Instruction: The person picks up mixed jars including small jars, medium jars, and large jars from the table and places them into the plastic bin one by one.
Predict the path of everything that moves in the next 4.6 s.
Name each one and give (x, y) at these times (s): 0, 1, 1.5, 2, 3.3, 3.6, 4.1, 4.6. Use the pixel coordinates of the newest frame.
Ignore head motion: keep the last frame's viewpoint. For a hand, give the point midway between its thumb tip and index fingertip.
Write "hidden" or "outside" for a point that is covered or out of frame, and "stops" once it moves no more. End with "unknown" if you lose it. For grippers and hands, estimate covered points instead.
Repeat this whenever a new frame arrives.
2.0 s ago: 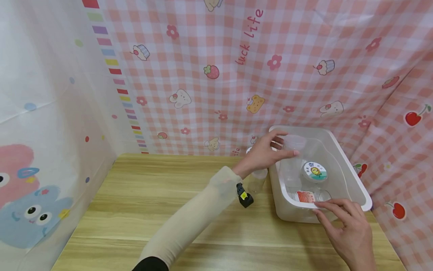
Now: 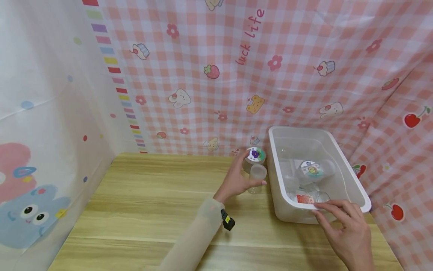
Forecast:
small slim clear jar: (257, 179) (257, 178) (258, 177) (260, 171) (276, 144) (285, 142) (289, 146) (297, 178)
left hand: (255, 164) (254, 171) (255, 169) (258, 164) (269, 137) (275, 135) (279, 134) (262, 132)

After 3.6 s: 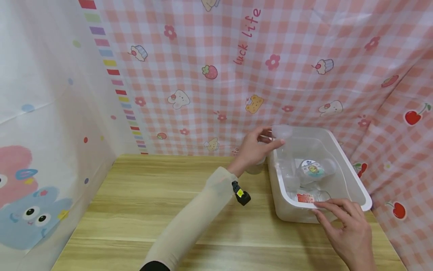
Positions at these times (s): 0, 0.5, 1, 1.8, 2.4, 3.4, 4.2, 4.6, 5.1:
small slim clear jar: (281, 142) (285, 146) (293, 178) stops
large clear jar with purple flower lid: (255, 163) (255, 163) (255, 163) (255, 163) (254, 159) (253, 159) (250, 156) (251, 153) (255, 146)
left hand: (274, 134) (278, 133) (262, 131) (253, 142) (249, 149) (249, 155) (246, 151) (246, 148) (251, 141)

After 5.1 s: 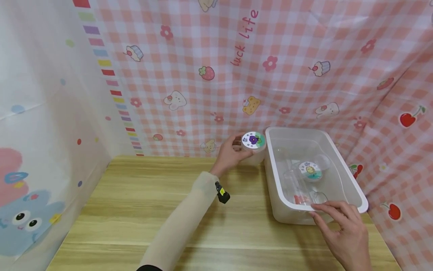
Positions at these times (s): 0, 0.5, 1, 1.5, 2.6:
large clear jar with purple flower lid: (252, 148) (256, 139) (269, 134) (281, 135) (282, 149)
left hand: (248, 143) (252, 133) (264, 129) (276, 131) (271, 131)

